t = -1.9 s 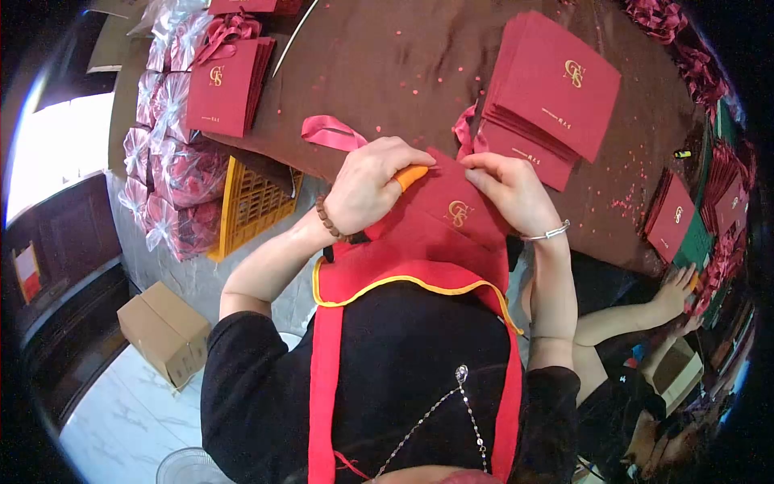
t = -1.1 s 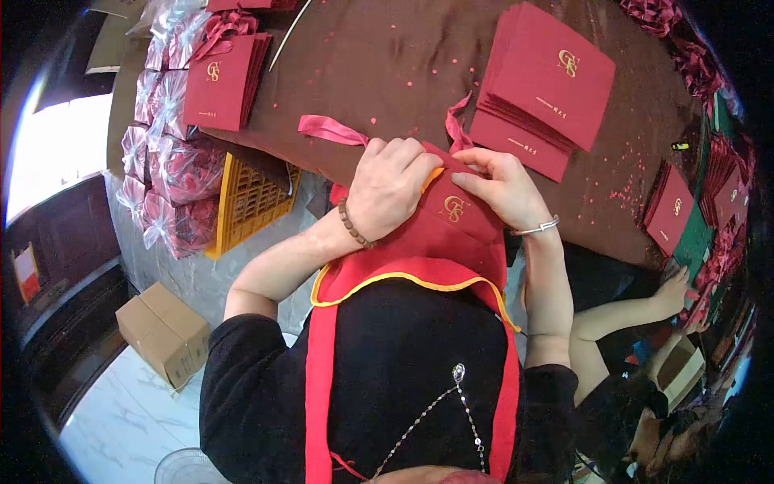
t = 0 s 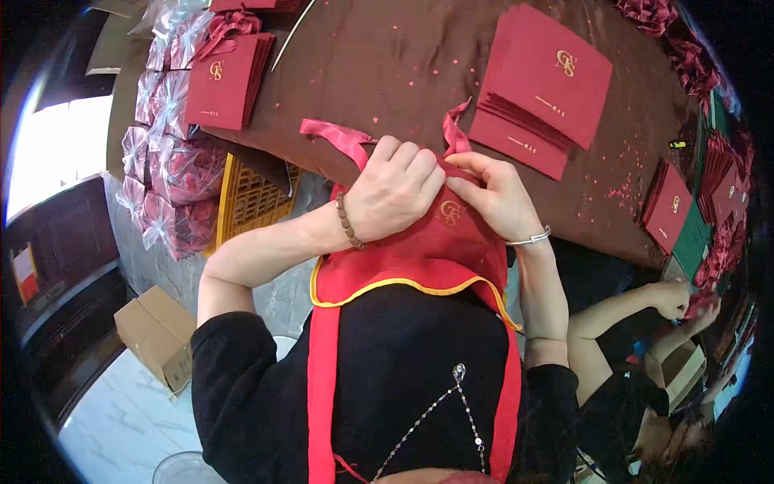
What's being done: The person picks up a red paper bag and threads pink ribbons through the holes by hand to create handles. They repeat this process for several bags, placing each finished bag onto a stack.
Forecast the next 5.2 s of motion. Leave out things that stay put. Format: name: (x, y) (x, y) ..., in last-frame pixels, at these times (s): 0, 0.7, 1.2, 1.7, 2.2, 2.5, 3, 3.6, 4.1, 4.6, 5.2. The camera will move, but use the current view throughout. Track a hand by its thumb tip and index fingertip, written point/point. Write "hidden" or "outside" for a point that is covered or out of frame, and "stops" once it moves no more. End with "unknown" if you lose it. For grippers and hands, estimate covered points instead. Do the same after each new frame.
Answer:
red paper bag with gold logo: (440, 213) (432, 210) (429, 206) (429, 205) (438, 210) (439, 212) (446, 215) (464, 226) (469, 234) stops
pink satin ribbon: (345, 139) (383, 185) (356, 174) (377, 188) (388, 184) (356, 187) (353, 146) (368, 195) (368, 200) stops
left hand: (423, 189)/(428, 173) (432, 164)/(430, 157) (427, 168)/(433, 171) (403, 77)/(404, 73) (354, 195)/(350, 181) (295, 209)/(292, 202) (224, 170)/(247, 130) (460, 209)/(471, 200) (467, 214)/(462, 209) (457, 211)/(454, 205) (465, 207)/(456, 205)
right hand: (451, 181)/(447, 163) (448, 190)/(454, 175) (445, 194)/(449, 178) (447, 189)/(451, 167) (475, 204)/(488, 182) (483, 212)/(502, 193) (498, 219)/(503, 202) (496, 214)/(500, 204) (494, 211)/(494, 201) stops

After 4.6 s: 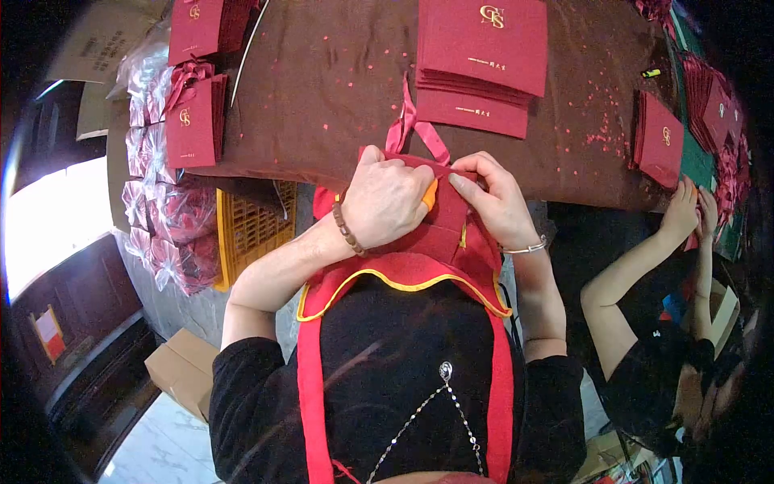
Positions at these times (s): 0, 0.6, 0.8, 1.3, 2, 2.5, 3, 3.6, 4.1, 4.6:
left hand: (418, 193)/(414, 188) (426, 188)/(417, 187) (427, 192)/(422, 190) (425, 197)/(424, 191) (410, 189)/(406, 190) (418, 194)/(416, 191) (423, 199)/(412, 193) (418, 197)/(418, 191) (413, 198)/(416, 191) (425, 192)/(430, 173)
right hand: (453, 183)/(452, 172) (452, 185)/(451, 172) (454, 186)/(453, 176) (456, 188)/(455, 179) (449, 178)/(444, 171) (451, 181)/(447, 172) (450, 192)/(448, 177) (448, 193)/(446, 177) (445, 195)/(443, 178) (448, 203)/(446, 183)

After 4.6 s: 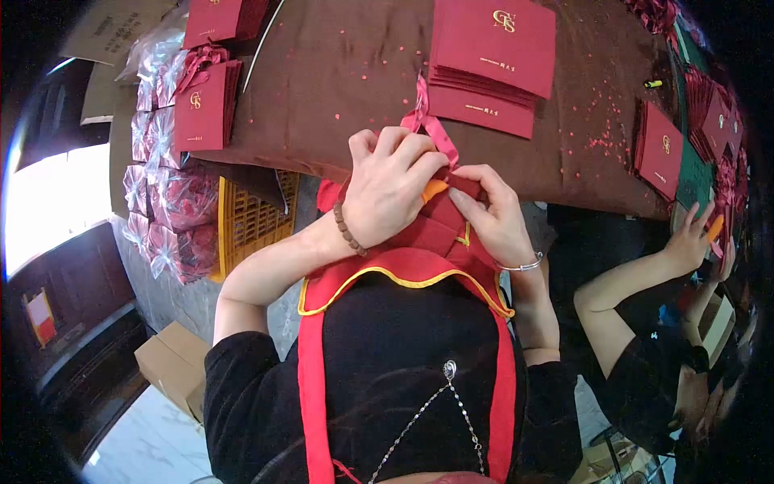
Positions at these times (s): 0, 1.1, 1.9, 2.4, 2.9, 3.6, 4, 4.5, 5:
red paper bag with gold logo: (431, 212) (404, 202) (399, 205) (393, 195) (391, 175) (209, 107) (198, 106) (190, 90) (190, 93)
pink satin ribbon: (329, 195) (390, 206) (385, 218) (405, 168) (427, 135) (192, 69) (196, 69) (191, 59) (189, 62)
left hand: (435, 182)/(441, 164) (431, 170)/(433, 174) (446, 122)/(445, 132) (430, 41)/(431, 49) (364, 157)/(372, 115) (195, 89)/(188, 66) (237, 76)/(210, 56) (235, 53)/(216, 37) outside
right hand: (456, 195)/(455, 176) (447, 191)/(448, 180) (437, 198)/(444, 175) (428, 204)/(438, 164) (447, 166)/(461, 144) (383, 151)/(382, 135) (393, 133)/(391, 122) (544, 65)/(549, 57) (519, 35)/(535, 15)

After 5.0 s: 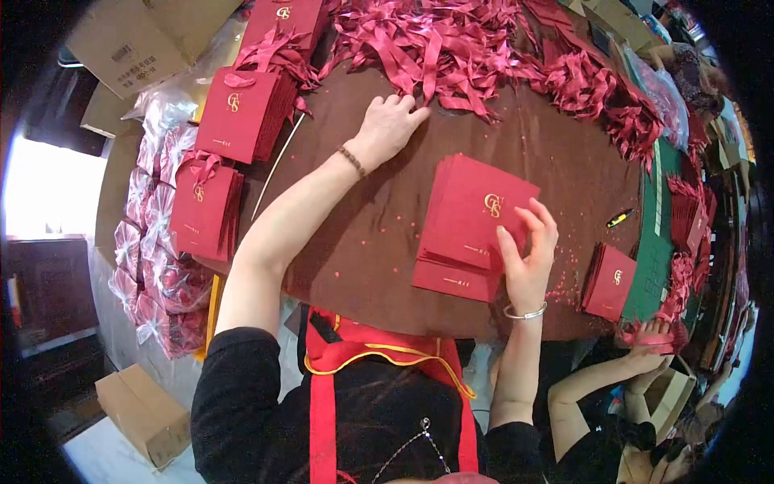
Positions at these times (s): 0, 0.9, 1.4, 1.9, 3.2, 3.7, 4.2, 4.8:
red paper bag with gold logo: (487, 212) (473, 215) (432, 266) (407, 317) (402, 329) stops
pink satin ribbon: hidden (356, 152) (359, 154) (353, 221) (341, 241) stops
left hand: (409, 124)/(418, 116) (332, 173)/(341, 168) (368, 197)/(379, 192) (381, 287)/(388, 279) (384, 311)/(390, 302) stops
right hand: (501, 233)/(520, 211) (473, 217)/(497, 167) (454, 245)/(464, 238) (422, 294)/(423, 284) (412, 312)/(412, 295) (414, 316)/(412, 299) stops

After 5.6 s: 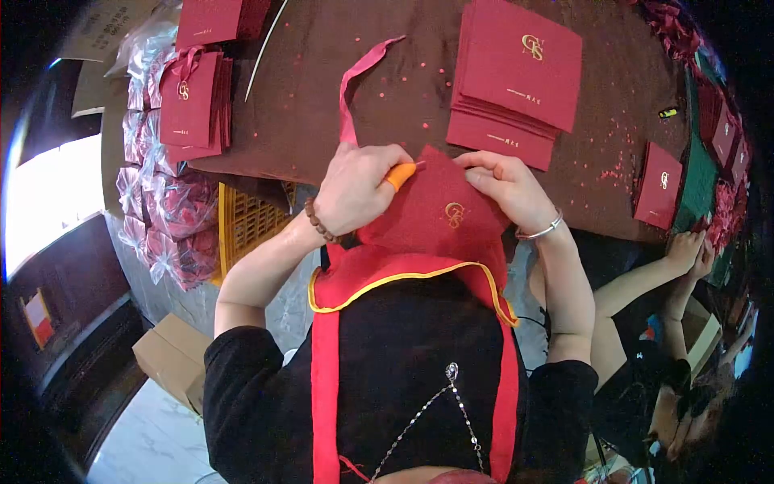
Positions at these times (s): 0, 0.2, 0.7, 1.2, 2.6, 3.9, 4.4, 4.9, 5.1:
red paper bag with gold logo: (438, 211) (438, 211) (438, 215) (435, 217) (429, 223) (427, 230) (415, 237) stops
pink satin ribbon: (345, 106) (343, 110) (348, 113) (346, 117) (342, 117) (347, 106) (350, 110) (372, 203) (369, 203)
left hand: (407, 169)/(402, 167) (417, 181)/(418, 177) (426, 188)/(426, 181) (424, 190)/(422, 184) (416, 185)/(411, 183) (422, 173)/(422, 167) (414, 185)/(420, 182) (411, 202)/(417, 199) (413, 207)/(416, 203)
right hand: (467, 174)/(453, 166) (467, 176)/(454, 168) (460, 178)/(445, 172) (454, 187)/(442, 179) (444, 197)/(431, 175) (441, 204)/(433, 179) (436, 211)/(440, 195) (430, 217)/(436, 207) (430, 218)/(435, 205)

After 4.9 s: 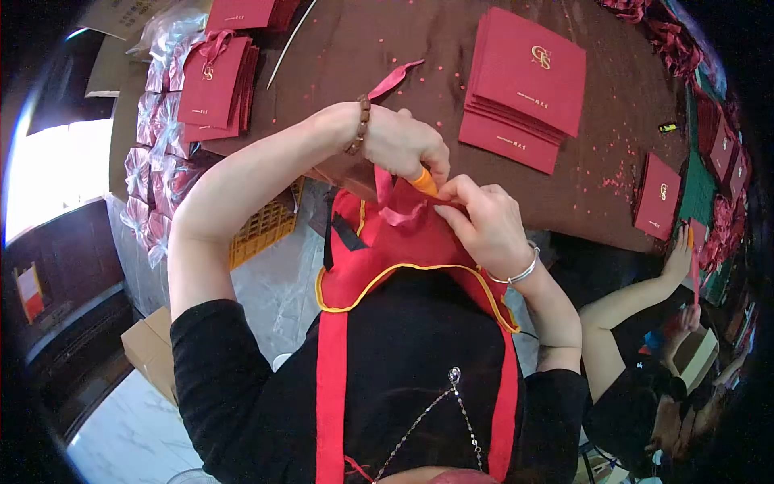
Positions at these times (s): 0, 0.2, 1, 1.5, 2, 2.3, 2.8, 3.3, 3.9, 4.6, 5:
red paper bag with gold logo: (426, 227) (426, 227) (426, 217) (432, 216) (432, 222) (431, 221) (434, 223) (451, 235) (454, 238) (461, 252) (455, 242)
pink satin ribbon: (385, 191) (383, 191) (370, 150) (381, 157) (447, 130) (448, 130) (452, 138) (441, 152) (442, 152) (398, 198) (442, 153)
left hand: (423, 191)/(428, 191) (425, 196)/(428, 195) (405, 80)/(390, 70) (404, 100)/(402, 95) (441, 163)/(436, 158) (445, 165)/(439, 159) (448, 174)/(451, 163) (456, 207)/(463, 202) (460, 200)/(475, 178) (468, 216)/(493, 197) (456, 213)/(479, 187)
right hand: (441, 206)/(447, 197) (441, 207)/(446, 195) (444, 192)/(447, 172) (454, 196)/(462, 177) (467, 211)/(476, 191) (476, 215)/(478, 192) (479, 209)/(479, 201) (476, 214)/(478, 202) (477, 215)/(482, 202) (482, 222)/(484, 208) (479, 221)/(481, 210)

